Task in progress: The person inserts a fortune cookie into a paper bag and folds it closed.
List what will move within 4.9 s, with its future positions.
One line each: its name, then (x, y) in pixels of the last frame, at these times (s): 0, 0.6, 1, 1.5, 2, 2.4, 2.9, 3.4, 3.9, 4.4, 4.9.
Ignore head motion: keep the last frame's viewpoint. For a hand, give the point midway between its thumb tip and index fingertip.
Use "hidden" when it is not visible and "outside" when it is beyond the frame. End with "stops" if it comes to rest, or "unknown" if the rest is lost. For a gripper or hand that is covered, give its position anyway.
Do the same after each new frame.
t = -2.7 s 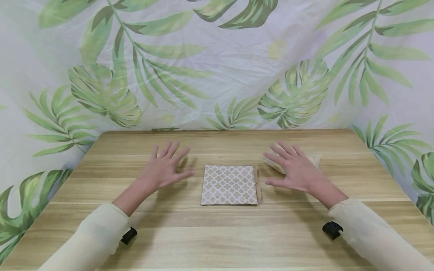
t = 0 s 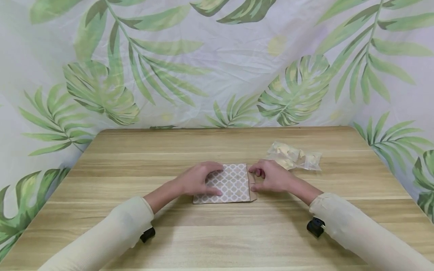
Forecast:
right hand: (242, 180) (242, 179) (242, 180) (242, 180) (240, 181) (237, 181) (236, 178) (236, 175) stops

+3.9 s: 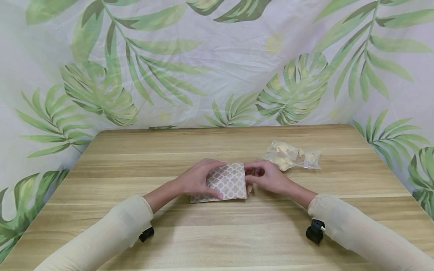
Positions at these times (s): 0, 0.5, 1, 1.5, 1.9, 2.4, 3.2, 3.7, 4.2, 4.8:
right hand: (235, 174) (235, 173) (235, 172) (235, 174) (236, 172) (237, 171) (240, 170) (239, 175) (240, 177) (249, 168)

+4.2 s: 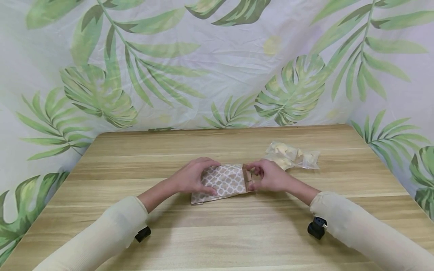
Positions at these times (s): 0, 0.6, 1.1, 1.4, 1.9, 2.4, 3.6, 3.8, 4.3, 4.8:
fortune cookie in clear wrapper: (281, 162) (281, 162) (281, 162) (281, 162) (277, 161) (273, 163) (270, 168) stops
right hand: (240, 177) (248, 168) (261, 157) (267, 158) (267, 161) (265, 161) (263, 164) (263, 166) stops

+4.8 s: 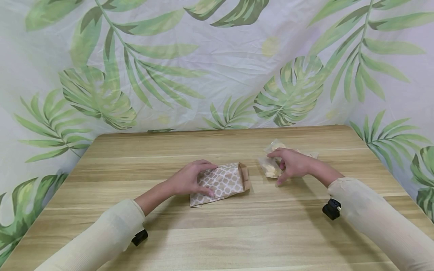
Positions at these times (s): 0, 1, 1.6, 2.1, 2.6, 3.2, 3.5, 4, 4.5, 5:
fortune cookie in clear wrapper: (269, 168) (269, 168) (267, 169) (264, 171) (260, 173) (259, 173) (259, 173) (258, 175) (254, 176) (251, 177)
right hand: (262, 169) (261, 167) (258, 168) (256, 170) (252, 171) (252, 172) (251, 173) (251, 174) (247, 175) (243, 176)

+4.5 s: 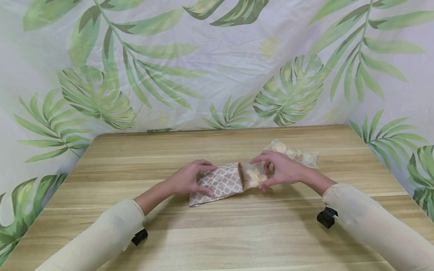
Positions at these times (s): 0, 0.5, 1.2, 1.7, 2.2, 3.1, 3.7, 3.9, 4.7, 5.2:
right hand: (246, 175) (243, 176) (240, 173) (240, 170) (244, 170) (238, 174) (235, 176) stops

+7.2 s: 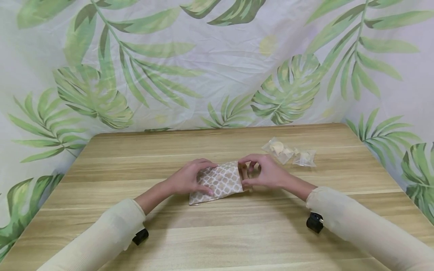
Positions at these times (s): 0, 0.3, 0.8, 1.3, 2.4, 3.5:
fortune cookie in clear wrapper: (279, 149) (279, 149) (279, 149) (276, 148) (273, 152) (272, 156)
right hand: (233, 172) (241, 166) (259, 152) (265, 146) (266, 150) (264, 156)

